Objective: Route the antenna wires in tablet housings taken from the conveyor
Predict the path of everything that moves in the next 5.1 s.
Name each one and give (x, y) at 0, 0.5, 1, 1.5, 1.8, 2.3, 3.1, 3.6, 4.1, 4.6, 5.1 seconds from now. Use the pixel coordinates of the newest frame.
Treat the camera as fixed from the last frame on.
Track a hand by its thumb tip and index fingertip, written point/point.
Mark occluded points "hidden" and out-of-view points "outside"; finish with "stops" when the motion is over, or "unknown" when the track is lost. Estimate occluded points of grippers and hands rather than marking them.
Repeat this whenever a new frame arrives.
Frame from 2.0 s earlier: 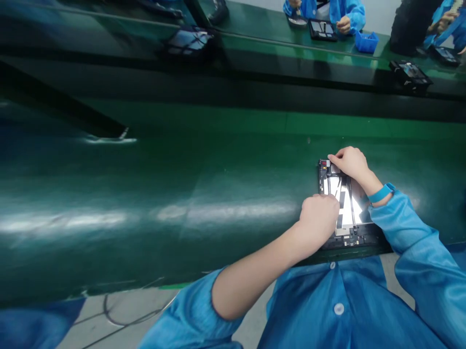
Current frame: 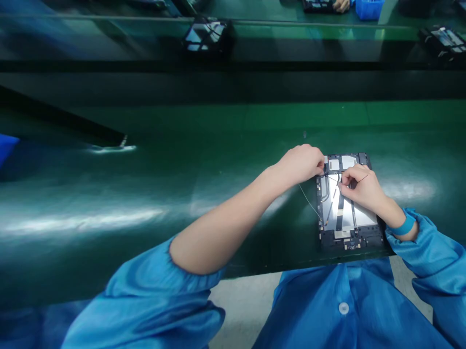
left hand: (317, 171)/(316, 175) (321, 170)/(320, 170) (334, 186)/(333, 179) (353, 173)/(354, 175) (355, 169)/(357, 173) (356, 168)/(358, 172) (355, 163)/(356, 167) (356, 163)/(357, 164) (300, 204)/(303, 206) (309, 201)/(301, 174) (322, 215)/(318, 204)
right hand: (343, 183)/(344, 186) (355, 165)/(357, 166) (359, 175)/(362, 175) (367, 171)/(374, 168) (368, 172)/(375, 169) (370, 169)/(380, 165) (361, 169)/(369, 163) (362, 168)/(368, 163) (352, 175)/(352, 169) (335, 209)/(334, 210) (326, 192)/(322, 197)

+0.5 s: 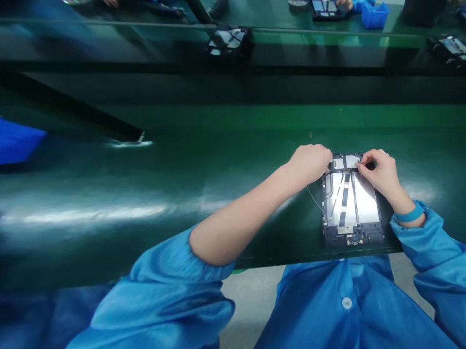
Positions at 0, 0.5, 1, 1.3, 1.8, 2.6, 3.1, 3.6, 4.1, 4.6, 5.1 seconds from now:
left hand: (327, 170)/(326, 170) (339, 186)/(338, 179) (358, 173)/(358, 176) (360, 170)/(362, 174) (361, 169)/(362, 173) (360, 165)/(360, 168) (361, 164)/(362, 165) (307, 202)/(309, 204) (315, 198)/(309, 173) (327, 213)/(323, 202) (326, 204)/(316, 197)
right hand: (359, 166)/(362, 167) (363, 175)/(366, 176) (371, 171)/(378, 169) (372, 172)/(379, 170) (374, 170)/(384, 166) (365, 169)/(373, 164) (366, 169)/(372, 165) (356, 175)/(357, 169) (339, 208)/(339, 208) (331, 191)/(327, 196) (331, 186)/(328, 190)

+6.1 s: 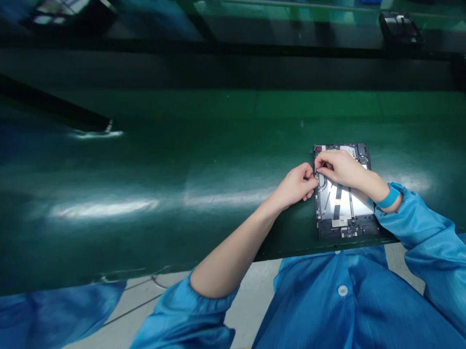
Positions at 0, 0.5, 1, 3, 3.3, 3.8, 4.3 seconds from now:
open black tablet housing: (345, 192) (344, 192) (343, 193) (129, 168) stops
open black tablet housing: hidden (465, 73) (465, 73) (465, 73) (443, 72) (434, 73) (421, 75)
left hand: (316, 185)/(308, 177) (318, 184)/(309, 175) (321, 169)/(306, 162) (217, 142)/(220, 138) (303, 171)/(307, 170) (306, 178)/(311, 171) (310, 172)/(312, 168)
right hand: (322, 169)/(317, 171) (321, 165)/(316, 163) (325, 161)/(321, 156) (424, 114)/(426, 114) (459, 100)/(451, 107) unknown

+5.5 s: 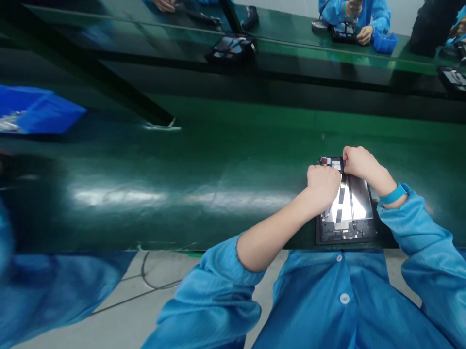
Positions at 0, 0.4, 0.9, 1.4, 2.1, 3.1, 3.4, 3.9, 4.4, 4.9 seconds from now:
left hand: (330, 180)/(330, 183) (301, 190)/(302, 193) (314, 180)/(314, 176) (321, 179)/(319, 174) (322, 178)/(317, 175) (323, 173)/(321, 175) (339, 184)/(333, 181) (335, 186)/(334, 186) (354, 172)/(354, 177) (354, 171)/(354, 176)
right hand: (349, 166)/(344, 161) (351, 165)/(345, 164) (351, 161)/(348, 167) (347, 165)/(344, 166) (345, 179)/(344, 184) (354, 167)/(351, 166) (354, 176)/(349, 176) (363, 174)/(363, 171) (364, 174)/(366, 171) (367, 174)/(369, 171)

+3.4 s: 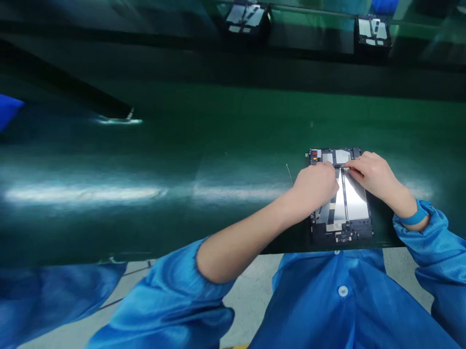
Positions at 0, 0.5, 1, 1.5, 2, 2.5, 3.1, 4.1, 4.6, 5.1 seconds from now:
left hand: (332, 179)/(326, 175) (328, 181)/(328, 181) (349, 166)/(350, 170) (349, 163)/(350, 169) (360, 164)/(360, 166) (348, 160)/(350, 166) (333, 158)/(335, 151) (309, 206)/(303, 176) (314, 208)/(309, 183) (313, 211)/(308, 184)
right hand: (349, 169)/(343, 170) (359, 168)/(360, 163) (360, 168)/(362, 164) (363, 167)/(366, 163) (362, 163)/(367, 157) (355, 165)/(359, 156) (364, 159)/(370, 150) (328, 199)/(326, 203) (319, 185)/(316, 192) (316, 183)/(313, 190)

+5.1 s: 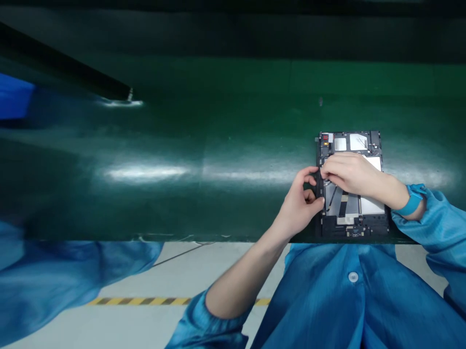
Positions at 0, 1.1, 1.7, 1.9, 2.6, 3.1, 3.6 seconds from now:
left hand: (323, 201)/(318, 171) (322, 185)/(319, 159) (324, 173)/(317, 156) (323, 174)/(316, 158) (326, 160)/(313, 147) (331, 152)/(316, 148) (322, 165)/(317, 166)
right hand: (327, 171)/(323, 179) (327, 164)/(324, 171) (325, 160)/(323, 165) (327, 156)/(322, 159) (334, 150)/(327, 149) (344, 141)/(337, 141) (388, 166)/(394, 158)

